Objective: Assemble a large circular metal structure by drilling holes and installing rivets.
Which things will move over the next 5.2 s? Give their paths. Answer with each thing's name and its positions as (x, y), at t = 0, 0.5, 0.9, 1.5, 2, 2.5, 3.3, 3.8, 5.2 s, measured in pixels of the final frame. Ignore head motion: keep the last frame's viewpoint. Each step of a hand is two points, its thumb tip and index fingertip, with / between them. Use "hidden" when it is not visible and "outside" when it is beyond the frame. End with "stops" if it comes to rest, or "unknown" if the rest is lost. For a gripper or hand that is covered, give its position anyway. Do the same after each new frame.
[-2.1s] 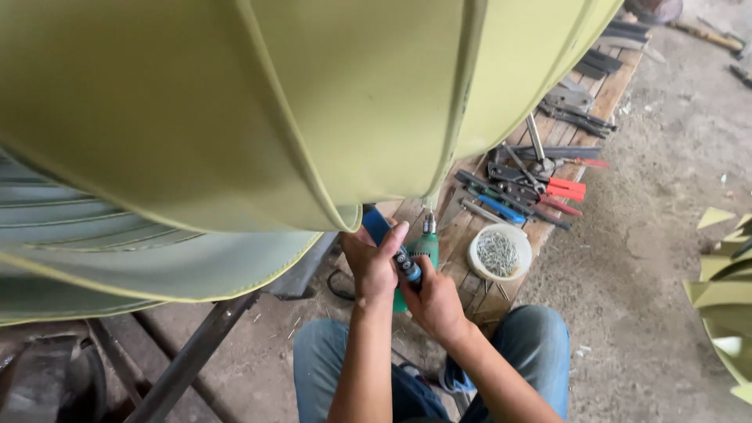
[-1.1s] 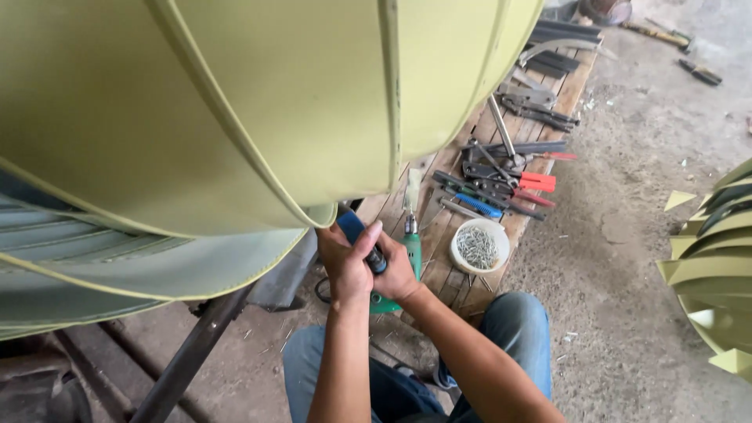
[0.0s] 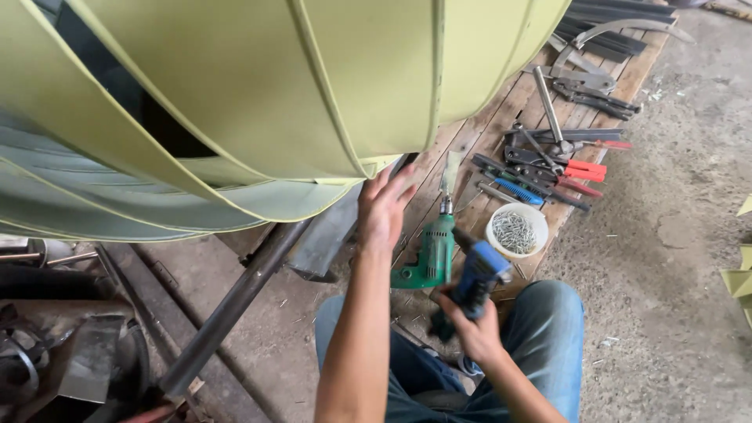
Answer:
blue hand rivet gun: (475, 282) (487, 346) (486, 340) (486, 311) (459, 297) (442, 296) (419, 291) (409, 302) (435, 281)
large pale green turbine ventilator: (259, 100) (261, 107) (260, 111) (257, 124) stops
small silver rivet: hidden hidden hidden hidden hidden (508, 218) (465, 261) (466, 277) (429, 218)
left hand: (396, 176)/(388, 154) (399, 150)/(388, 139) (395, 159)/(399, 153) (441, 338)/(418, 332) (427, 344)/(401, 342) (413, 336)/(385, 342) (403, 320)/(375, 330) (401, 325)/(375, 332) (427, 330)/(405, 344)
right hand: (444, 302)/(442, 294) (472, 372)/(466, 358) (475, 365)/(465, 358) (466, 327)/(457, 306) (517, 230)/(512, 217) (505, 220)/(505, 217) (475, 272)/(469, 261) (471, 282)/(469, 275) (437, 311)/(440, 285)

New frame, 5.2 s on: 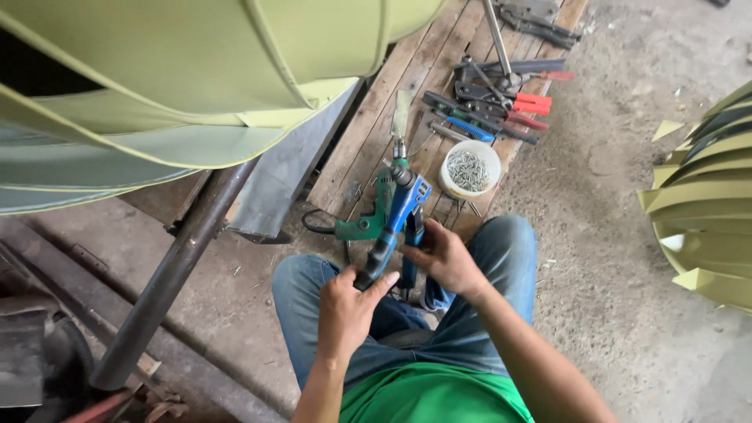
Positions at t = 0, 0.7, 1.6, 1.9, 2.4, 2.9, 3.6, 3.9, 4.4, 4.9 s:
blue hand rivet gun: (398, 223) (477, 176) (466, 165) stops
green electric drill: (383, 200) (383, 200) (383, 200) (383, 200) (383, 200) (390, 189) (387, 216) (389, 212) (385, 202) (378, 196)
large pale green turbine ventilator: (176, 82) (176, 82) (264, 57) (264, 69) (228, 83) (146, 60) stops
left hand: (394, 276)/(372, 293) (454, 208)/(432, 207) (297, 118)/(307, 105) (304, 111)/(309, 94) (304, 105)/(305, 94) (404, 176)/(366, 154) (379, 191)/(369, 197) (301, 114)/(303, 120) (300, 107)/(289, 105) (296, 106)/(282, 100)
right hand: (402, 258)/(403, 233) (480, 206)/(496, 195) (390, 37)/(360, 38) (386, 63)/(378, 70) (318, 93)/(324, 80) (385, 188)/(387, 194) (379, 256)/(408, 198) (390, 251)/(415, 200) (385, 243)/(412, 191) (382, 241)/(409, 188)

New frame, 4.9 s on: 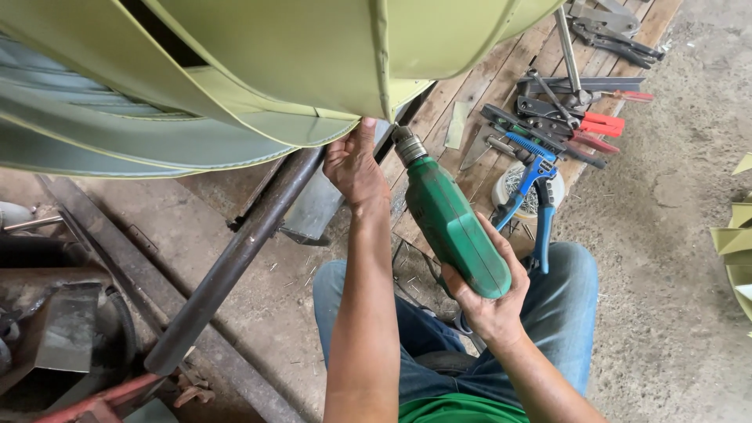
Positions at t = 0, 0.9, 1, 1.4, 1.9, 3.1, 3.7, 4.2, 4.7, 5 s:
blue hand rivet gun: (532, 188) (532, 188) (532, 188) (532, 188) (532, 188) (510, 194) (424, 190) (428, 187) (417, 180) (416, 160)
green electric drill: (456, 226) (443, 232) (442, 232) (437, 228) (430, 227) (455, 215) stops
left hand: (366, 118)/(350, 110) (366, 124)/(350, 118) (366, 125)/(350, 119) (363, 124)/(353, 120) (360, 125)/(353, 127) (516, 199)/(483, 187) (448, 174)/(422, 145) (448, 172)/(423, 151) (435, 164)/(377, 117) (423, 146)/(383, 123)
right hand: (444, 268)/(478, 215) (432, 262)/(466, 213) (432, 261)/(467, 211) (428, 260)/(464, 208) (429, 269)/(461, 219) (503, 242)/(530, 215) (415, 231)/(428, 207) (423, 228)/(435, 207) (426, 231)/(436, 206) (429, 212)/(437, 174)

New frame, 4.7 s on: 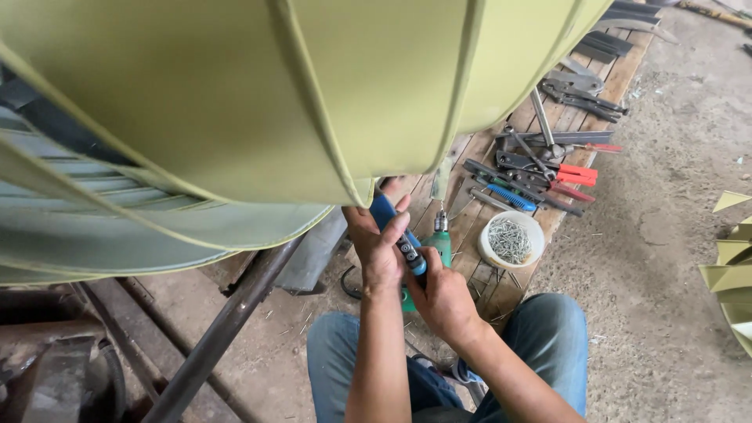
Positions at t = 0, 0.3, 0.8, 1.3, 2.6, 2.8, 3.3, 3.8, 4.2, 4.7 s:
blue hand rivet gun: (395, 231) (394, 213) (398, 221) (397, 221) (471, 312) (490, 321) (498, 320) (477, 318) (468, 317) (456, 322)
small silver rivet: hidden hidden hidden hidden hidden hidden hidden hidden (533, 249) (495, 286)
left hand: (409, 218)/(356, 171) (399, 199)/(362, 175) (411, 208)/(369, 177) (411, 202)/(366, 176) (449, 335)/(444, 306) (469, 341)/(458, 317) (453, 330)/(440, 312) (466, 334)/(421, 336) (447, 325)/(418, 322) (438, 328)/(410, 325)
right hand: (409, 276)/(418, 251) (411, 258)/(417, 222) (389, 243)/(403, 222) (386, 250)/(399, 209) (426, 348)/(428, 318) (454, 327)/(451, 304) (524, 238)/(522, 230) (518, 240)/(516, 243) (542, 249)/(542, 245) (511, 286)/(509, 279)

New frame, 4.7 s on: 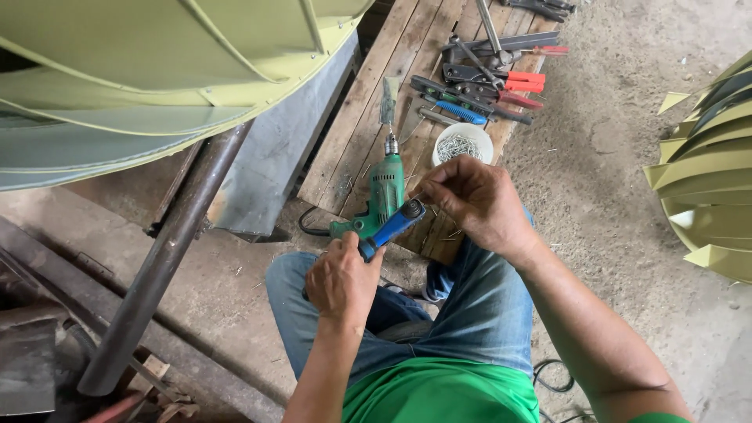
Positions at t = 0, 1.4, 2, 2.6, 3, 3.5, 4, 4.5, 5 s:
blue hand rivet gun: (385, 233) (384, 238) (388, 218) (373, 226) (375, 228) (376, 231) (381, 229) (388, 219) (393, 214)
small silver rivet: (418, 194) hidden hidden (405, 182) (411, 192) (415, 188) (419, 185) (422, 181) (395, 157)
left hand: (381, 251)/(354, 251) (381, 254)/(352, 257) (397, 242)/(360, 228) (371, 244)/(349, 238) (371, 250)/(349, 242) (372, 252)/(351, 245) (382, 245)/(358, 243) (391, 233)/(364, 226) (399, 229)/(369, 234)
right hand: (432, 191)/(431, 186) (414, 215)/(420, 203) (361, 265)/(362, 246) (421, 179)/(424, 175) (421, 188)/(424, 184) (415, 199)/(417, 194) (421, 206)/(419, 199) (432, 183)/(425, 172) (457, 195)/(440, 187)

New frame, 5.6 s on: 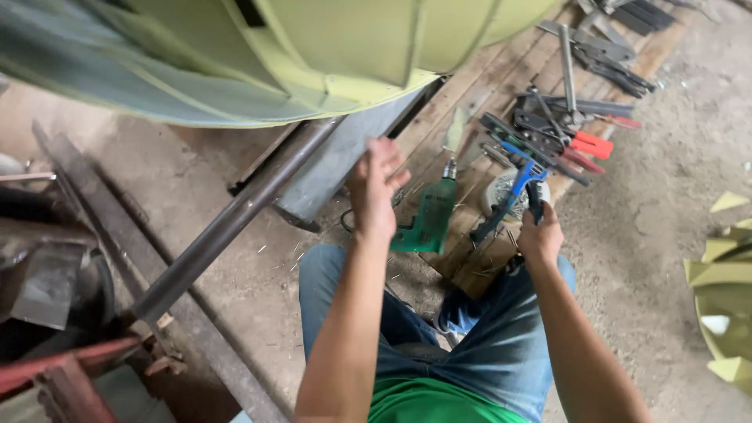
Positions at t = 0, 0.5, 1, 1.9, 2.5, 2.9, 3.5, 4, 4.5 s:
blue hand rivet gun: (521, 192) (526, 171) stops
green electric drill: (432, 217) (432, 217) (432, 217) (432, 217) (432, 217) (432, 217) (440, 208) (464, 179) (450, 171)
large pale green turbine ventilator: (264, 54) (351, 60) (328, 52) (362, 40) (314, 57) (287, 25) stops
left hand: (378, 145)/(388, 144) (357, 99)/(377, 94) (345, 95)/(373, 90) (391, 64)/(403, 70) (386, 73)/(387, 70) (449, 135)/(425, 119) (458, 187)/(415, 176) (382, 86)/(372, 82) (378, 71)/(377, 77)
right hand: (527, 214)/(544, 204) (485, 159)/(493, 147) (468, 62)/(490, 40) (485, 45)/(470, 51) (400, 64)/(410, 56) (438, 235)/(441, 235) (422, 258)/(455, 218) (448, 218)/(482, 170) (439, 214)/(474, 161)

